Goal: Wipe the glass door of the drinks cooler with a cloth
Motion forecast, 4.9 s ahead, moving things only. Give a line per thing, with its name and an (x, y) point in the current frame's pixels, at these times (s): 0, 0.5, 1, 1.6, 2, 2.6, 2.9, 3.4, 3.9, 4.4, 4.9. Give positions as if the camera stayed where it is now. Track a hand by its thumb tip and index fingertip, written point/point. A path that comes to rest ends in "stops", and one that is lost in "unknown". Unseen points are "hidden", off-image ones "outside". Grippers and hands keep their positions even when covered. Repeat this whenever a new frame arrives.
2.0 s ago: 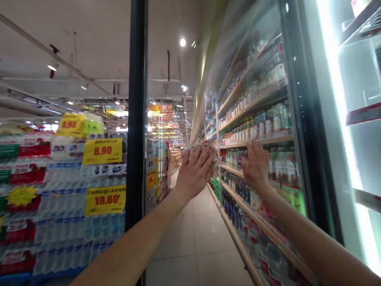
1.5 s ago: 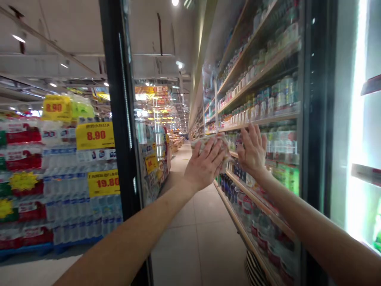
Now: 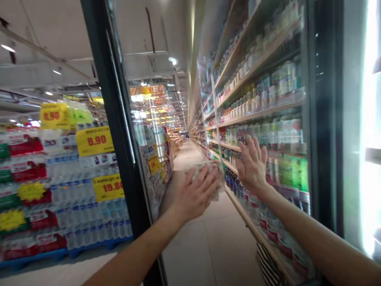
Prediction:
crumpled whitish cloth: (206, 179) (174, 186) (177, 172) (191, 149) (203, 146) (239, 160) (247, 156) (258, 146) (233, 117) (185, 127) (198, 141)
left hand: (210, 186)/(216, 169) (189, 199)/(189, 182) (193, 191)/(191, 174) (207, 168)/(207, 151) (217, 169)/(218, 153) (247, 171)/(253, 154) (255, 168)/(260, 153) (268, 154)/(275, 139) (246, 133)/(247, 117) (204, 141)/(202, 123) (204, 151)/(207, 134)
right hand: (238, 159)/(242, 141) (235, 168)/(237, 151) (236, 169)/(238, 152) (235, 169)/(237, 153) (244, 169)/(247, 154) (269, 168)/(275, 151) (287, 161)/(290, 144) (288, 152)/(294, 135) (283, 139)/(289, 122) (246, 127)/(249, 106) (232, 138)/(231, 119)

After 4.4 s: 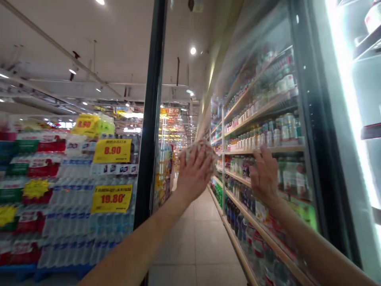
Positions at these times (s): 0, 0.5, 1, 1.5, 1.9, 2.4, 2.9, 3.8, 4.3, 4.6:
crumpled whitish cloth: (199, 159) (208, 173) (209, 145) (213, 137) (208, 122) (203, 152) (190, 181) (201, 197) (204, 213) (207, 214)
left hand: (213, 173)/(213, 158) (212, 182)/(216, 168) (218, 158)/(220, 144) (229, 151)/(229, 138) (223, 133)/(221, 120) (212, 163)/(213, 148) (199, 196)/(205, 179) (204, 222)/(212, 202) (203, 226)/(215, 210) (206, 225)/(218, 209)
right hand: (251, 168)/(254, 151) (237, 174)/(238, 159) (240, 175)/(241, 160) (258, 152)/(263, 138) (263, 158)/(267, 145) (247, 158)/(250, 142) (238, 164)/(237, 149) (236, 178)/(233, 164) (237, 180)/(233, 166) (237, 182)/(233, 168)

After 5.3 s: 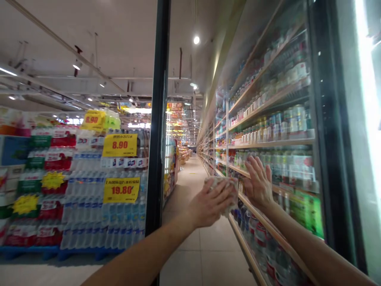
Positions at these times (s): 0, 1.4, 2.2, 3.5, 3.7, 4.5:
crumpled whitish cloth: (223, 193) (240, 171) (238, 161) (279, 190) (263, 189) (287, 200)
left hand: (222, 205)/(232, 190) (200, 194)/(196, 173) (201, 192)/(196, 173) (202, 194)/(197, 173) (202, 194)/(197, 174) (217, 222)/(219, 204)
right hand: (246, 178)/(244, 162) (236, 180)/(233, 167) (233, 171)/(231, 156) (265, 195)/(279, 181) (251, 199)/(265, 183) (270, 201)/(281, 188)

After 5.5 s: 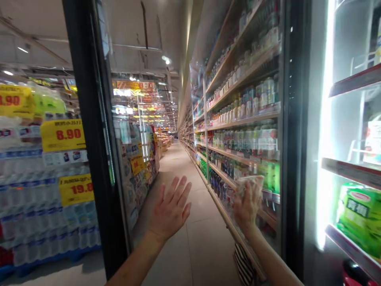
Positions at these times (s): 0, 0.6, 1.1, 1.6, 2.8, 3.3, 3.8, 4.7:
crumpled whitish cloth: (249, 189) (224, 189) (245, 164) (263, 150) (240, 144) (260, 144) (258, 144) (250, 127)
left hand: (190, 202)/(192, 183) (190, 202)/(191, 183) (189, 202)/(191, 184) (173, 182)/(168, 161) stops
right hand: (236, 194)/(247, 181) (219, 198)/(220, 184) (235, 174)/(240, 159) (247, 154)/(258, 140) (229, 155)/(237, 137) (242, 152)/(261, 136) (242, 149)/(257, 135) (239, 133)/(248, 117)

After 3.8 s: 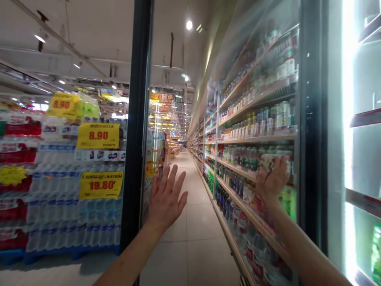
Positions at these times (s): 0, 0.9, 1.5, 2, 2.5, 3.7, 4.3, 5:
crumpled whitish cloth: (273, 166) (266, 149) (232, 158) (241, 145) (227, 150) (214, 171) (268, 167) (215, 144)
left hand: (186, 191)/(185, 172) (188, 191)/(186, 171) (185, 191)/(185, 172) (186, 193)/(184, 174) (185, 173)/(183, 155) (184, 173)/(183, 155) (185, 173)/(185, 154) (179, 200)/(181, 180)
right hand: (257, 169)/(272, 157) (254, 153)/(264, 139) (232, 167)/(228, 153) (234, 157)/(235, 140) (223, 165)/(223, 149) (218, 179)/(215, 162) (255, 175)/(267, 161) (207, 157)/(208, 140)

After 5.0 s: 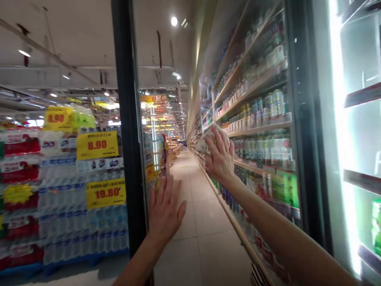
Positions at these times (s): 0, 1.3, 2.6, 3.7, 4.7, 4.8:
crumpled whitish cloth: (210, 141) (221, 196) (256, 192) (262, 179) (240, 176) (236, 179)
left hand: (181, 199)/(180, 180) (175, 241)/(177, 222) (192, 240)/(189, 223) unknown
right hand: (204, 155)/(202, 138) (216, 216)/(212, 200) (244, 203)/(252, 189) (250, 188)/(258, 174) (239, 185)/(239, 170) (235, 188)/(233, 174)

